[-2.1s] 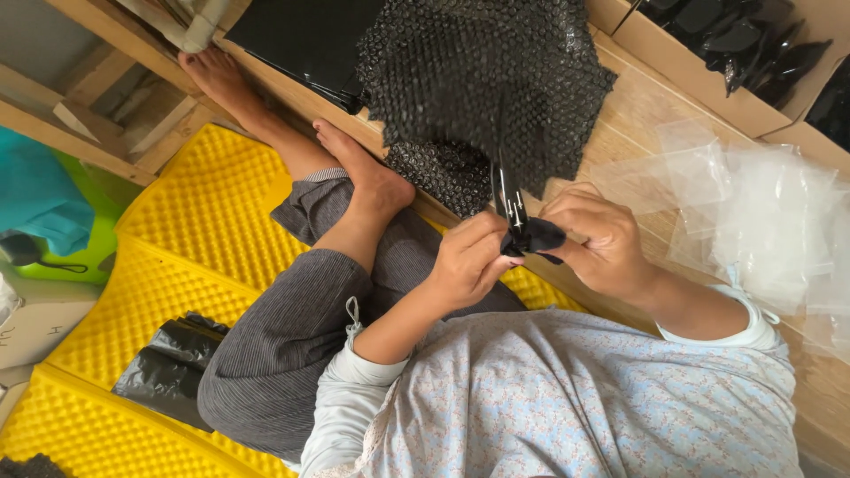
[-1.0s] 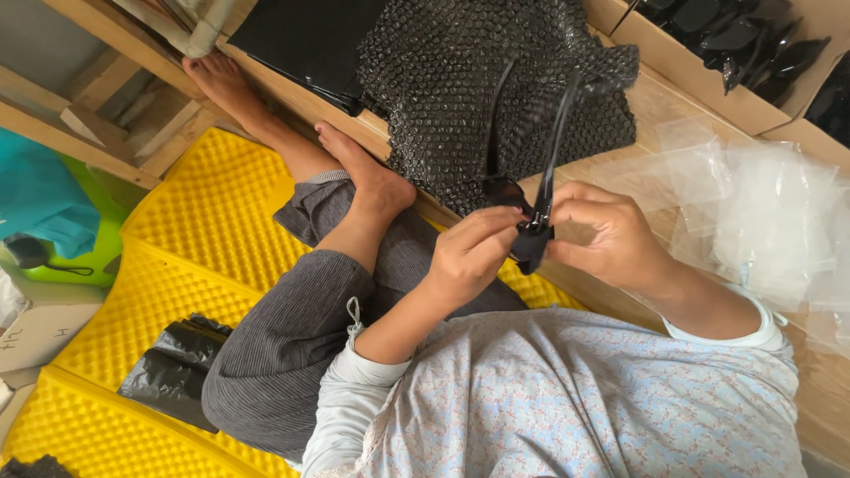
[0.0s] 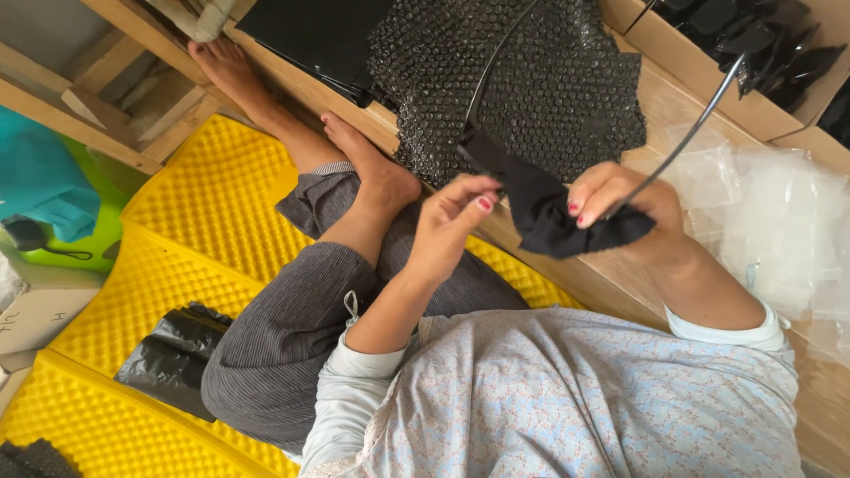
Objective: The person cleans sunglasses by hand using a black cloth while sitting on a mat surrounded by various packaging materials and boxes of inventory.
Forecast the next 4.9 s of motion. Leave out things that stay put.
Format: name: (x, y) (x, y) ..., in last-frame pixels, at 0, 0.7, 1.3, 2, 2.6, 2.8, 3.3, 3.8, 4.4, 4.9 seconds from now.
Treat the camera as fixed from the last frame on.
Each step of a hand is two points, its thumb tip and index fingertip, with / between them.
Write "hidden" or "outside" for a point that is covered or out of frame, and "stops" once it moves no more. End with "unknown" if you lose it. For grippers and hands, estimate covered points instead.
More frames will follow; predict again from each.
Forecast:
black sunglasses with brown lenses: (538, 186) (496, 200) (471, 174) (479, 185) (458, 187) (536, 214) (540, 222) (519, 215) (542, 225) (519, 219)
black cleaning cloth: (558, 219) (519, 240) (511, 213) (519, 200) (686, 73) (799, 125) (554, 259) (610, 200) (566, 193) (584, 174)
left hand: (494, 199)/(503, 187) (492, 198)/(505, 184) (460, 182)/(463, 182) (470, 191)/(468, 186) (456, 191)/(452, 201) (514, 237)/(512, 228) (522, 245)/(521, 236) (517, 226)/(515, 218) (538, 243)/(531, 235) (514, 234)/(509, 226)
right hand: (601, 253)/(583, 225) (572, 266)/(540, 216) (525, 230)/(494, 208) (506, 200)/(497, 196) (723, 79)/(701, 64) (789, 161)/(844, 159) (564, 243)/(564, 211) (648, 166)/(642, 159) (596, 179)/(580, 174) (595, 153)/(591, 149)

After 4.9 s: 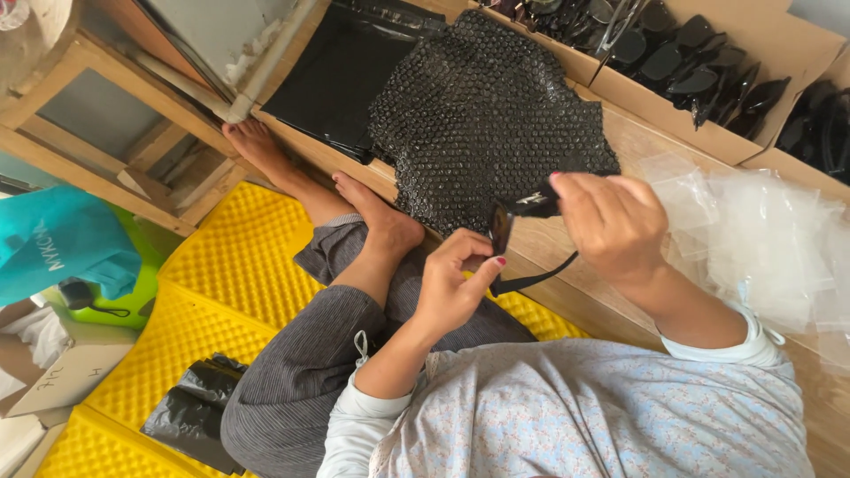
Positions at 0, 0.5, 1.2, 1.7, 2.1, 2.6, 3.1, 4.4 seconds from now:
black sunglasses with brown lenses: (501, 244) (514, 247) (504, 246) (488, 235) (454, 225) (493, 252) (487, 260) (487, 265)
black cleaning cloth: (549, 199) (536, 208) (529, 208) (532, 206) (651, 101) (497, 210) (496, 226) (501, 228)
left hand: (500, 260)/(496, 253) (510, 265)/(505, 258) (503, 258)/(499, 251) (487, 243)/(487, 246) (448, 226)/(444, 235) (486, 243)/(495, 246) (488, 259)/(489, 258) (489, 265)/(495, 265)
right hand: (555, 181)/(552, 178) (530, 205)/(527, 196) (540, 190)/(532, 188) (548, 171)/(546, 178) (683, 99)/(680, 130) (526, 276)/(490, 227) (541, 299)/(492, 256) (521, 245)/(508, 254)

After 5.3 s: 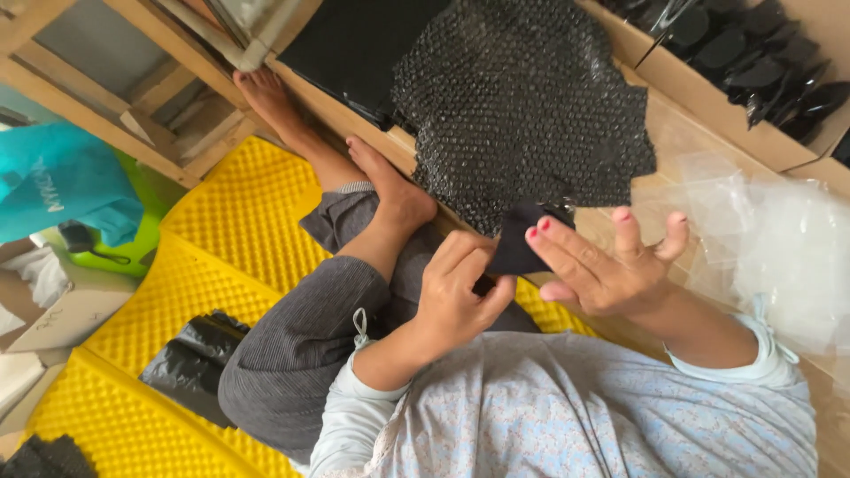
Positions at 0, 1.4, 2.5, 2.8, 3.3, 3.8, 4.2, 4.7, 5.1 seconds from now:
black sunglasses with brown lenses: (511, 246) (504, 222) (443, 208) (452, 211) (516, 224) (566, 218) (568, 194) (556, 198) (536, 191)
black cleaning cloth: (521, 240) (579, 230) (459, 239) (459, 243) (533, 234) (566, 218) (521, 217) (517, 214) (561, 179)
left hand: (506, 263)/(493, 272) (512, 234)/(503, 231) (420, 207)/(473, 204) (428, 212)/(482, 208) (507, 233)/(532, 209) (504, 249)/(494, 196) (494, 219)/(485, 204) (493, 215)/(484, 205) (473, 212)/(471, 198)
right hand: (544, 294)/(529, 230) (618, 241)/(586, 214) (493, 307)/(482, 246) (490, 306)/(481, 245) (535, 233)/(549, 239) (572, 210)/(568, 221) (530, 220)/(516, 212) (530, 222)/(512, 209) (567, 202)/(547, 172)

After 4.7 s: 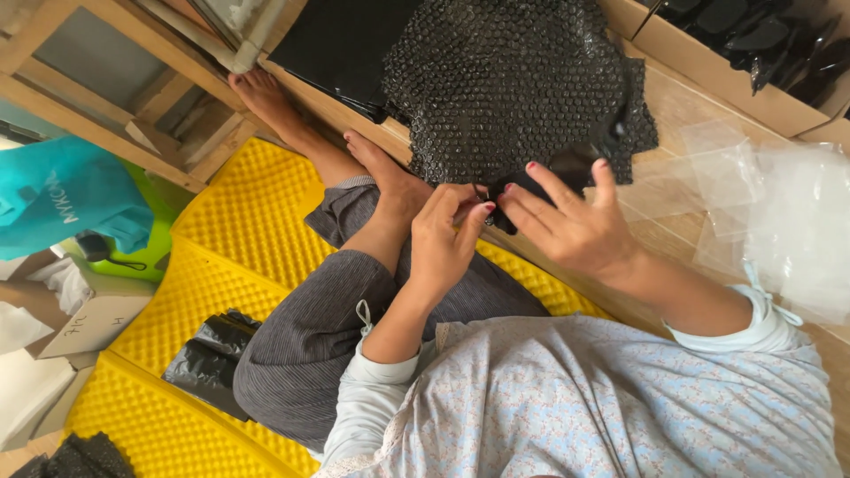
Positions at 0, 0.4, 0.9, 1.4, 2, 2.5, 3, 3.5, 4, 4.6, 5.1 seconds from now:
black sunglasses with brown lenses: (549, 179) (527, 174) (527, 180) (578, 202) (585, 272) (603, 387) (550, 347) (586, 267) (660, 240) (667, 218) (669, 231)
black cleaning cloth: (515, 199) (559, 160) (561, 182) (547, 207) (729, 172) (639, 261) (713, 201) (666, 224) stops
left hand: (486, 201)/(477, 192) (464, 200)/(463, 186) (474, 201)/(468, 188) (531, 239)/(525, 231) (515, 300)/(504, 278) (559, 389)/(557, 367) (503, 340)/(510, 325) (514, 240)/(522, 211) (599, 244)/(632, 234) (566, 171)/(585, 181) (643, 238)/(652, 210)
right hand: (523, 206)/(504, 193) (560, 183)/(539, 153) (578, 192)/(556, 178) (570, 216)/(541, 209) (789, 233)/(758, 234) (726, 315)/(727, 307) (789, 218)/(829, 184) (680, 288)/(703, 198) (717, 249)/(730, 182) (725, 243)/(719, 208) (723, 261)/(710, 242)

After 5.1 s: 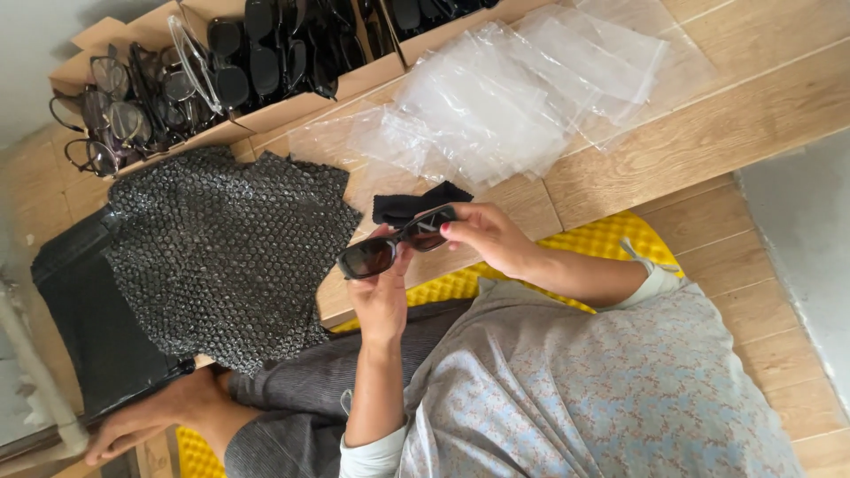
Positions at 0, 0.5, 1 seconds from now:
black sunglasses with brown lenses: (397, 242) (389, 223) (327, 255)
left hand: (398, 256)/(381, 232) (387, 229)/(380, 221) (324, 259)/(316, 255)
right hand: (437, 231)/(421, 224) (497, 146)/(481, 137) (509, 51)/(505, 57)

